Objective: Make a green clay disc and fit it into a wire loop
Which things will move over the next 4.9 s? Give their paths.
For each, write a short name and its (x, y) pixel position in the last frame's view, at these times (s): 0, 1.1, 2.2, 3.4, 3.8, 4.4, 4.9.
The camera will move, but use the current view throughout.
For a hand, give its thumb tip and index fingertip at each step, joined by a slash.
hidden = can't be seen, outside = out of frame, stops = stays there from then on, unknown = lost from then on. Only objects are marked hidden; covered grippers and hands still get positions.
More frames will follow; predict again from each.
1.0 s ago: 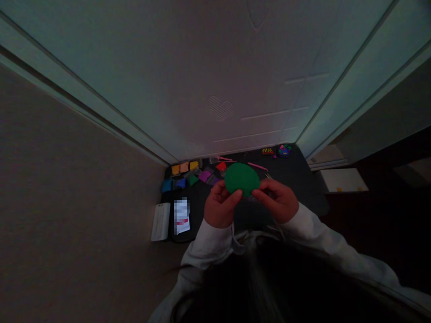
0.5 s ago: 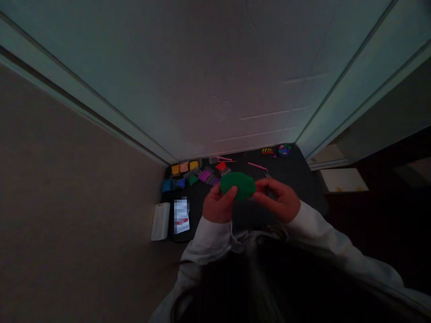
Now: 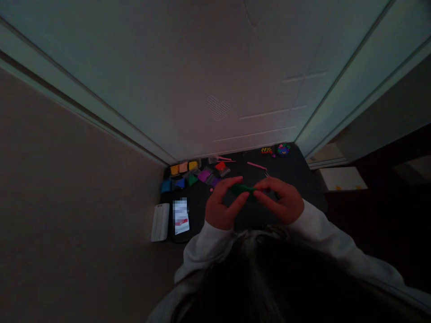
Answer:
green clay disc: (243, 189) (252, 197) (251, 194) (252, 201) (251, 202) (233, 206) (236, 206)
left hand: (246, 196)/(242, 182) (249, 197)/(250, 192) (242, 191)/(240, 187) (241, 192)/(242, 192) (247, 196)/(246, 195) (232, 204)/(228, 203) (234, 203)/(232, 201)
right hand: (258, 195)/(253, 192) (258, 194)/(253, 192) (257, 197)/(255, 193) (255, 200)/(255, 202) (255, 199)/(254, 200) (250, 196)/(249, 196) (240, 179)/(244, 178)

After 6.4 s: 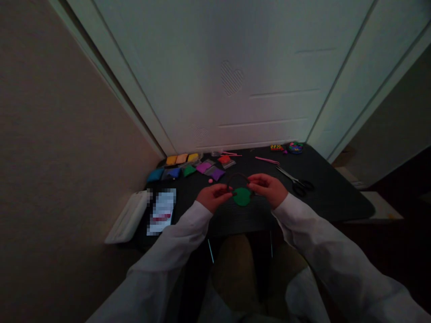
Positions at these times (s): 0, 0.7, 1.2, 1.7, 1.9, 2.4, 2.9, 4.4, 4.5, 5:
right hand: (250, 186)/(249, 180) (251, 188)/(250, 183) (252, 189)/(250, 183) (254, 185)/(251, 180) (255, 184)/(252, 179) (252, 186)/(250, 183) (239, 193)/(237, 187) (244, 205)/(242, 204) stops

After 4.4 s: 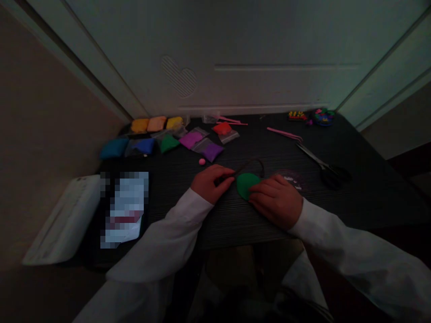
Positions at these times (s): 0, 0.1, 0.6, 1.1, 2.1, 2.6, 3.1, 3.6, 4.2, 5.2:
green clay disc: (248, 186) (248, 186) (248, 186) (261, 184) (253, 183) (252, 179) (249, 178) stops
right hand: (254, 203)/(250, 199) (255, 202)/(251, 198) (255, 203)/(250, 199) (272, 172)/(271, 175) (258, 184)/(256, 166) (260, 182)/(261, 165) (256, 176)/(257, 160) (253, 177)/(253, 160) (263, 167)/(261, 155) (266, 166)/(263, 161)

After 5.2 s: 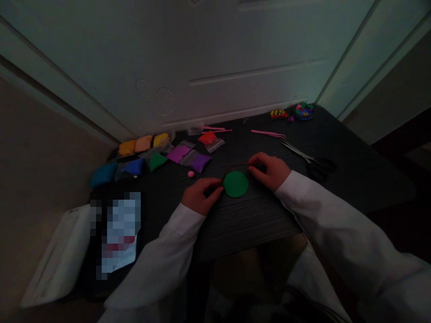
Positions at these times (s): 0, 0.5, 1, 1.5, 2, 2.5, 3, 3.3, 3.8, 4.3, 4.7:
right hand: (252, 169)/(249, 165) (234, 205)/(231, 187) (231, 197)/(228, 189) (232, 195)/(227, 187) (235, 190)/(228, 184) (234, 196)/(227, 190) (233, 200)/(224, 188) (234, 200)/(226, 189) (242, 182)/(236, 169) (248, 169)/(244, 166) (247, 170)/(244, 166)

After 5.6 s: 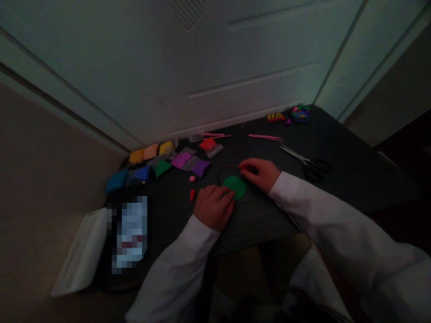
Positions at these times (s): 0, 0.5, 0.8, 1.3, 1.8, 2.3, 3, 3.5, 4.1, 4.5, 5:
left hand: (233, 203)/(236, 194) (228, 199)/(232, 191) (229, 199)/(232, 191) (232, 202)/(235, 194) (234, 203)/(238, 192) (244, 200)/(246, 185) (249, 218)/(245, 201) (254, 195)/(245, 188) (239, 196)/(238, 189) (239, 199)/(235, 189) (240, 200)/(233, 188)
right hand: (243, 173)/(239, 168) (245, 172)/(239, 167) (245, 173)/(239, 168) (243, 175)/(239, 170) (237, 171)/(238, 168) (239, 171)/(238, 168) (243, 173)/(240, 169) (244, 176)/(239, 169) (244, 182)/(237, 175) (243, 186)/(238, 180) (244, 185)/(238, 179)

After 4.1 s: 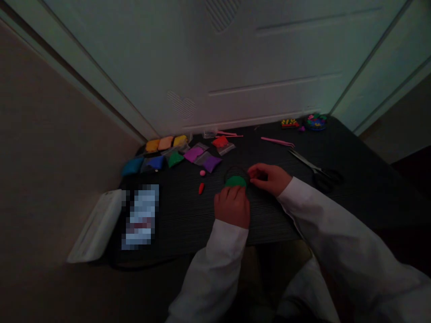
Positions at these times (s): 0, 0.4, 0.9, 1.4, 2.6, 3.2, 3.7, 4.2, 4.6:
left hand: (246, 195)/(246, 188) (246, 197)/(243, 187) (246, 199)/(242, 186) (246, 191)/(244, 187) (245, 190)/(245, 184) (251, 195)/(247, 182) (254, 197)/(246, 180) stops

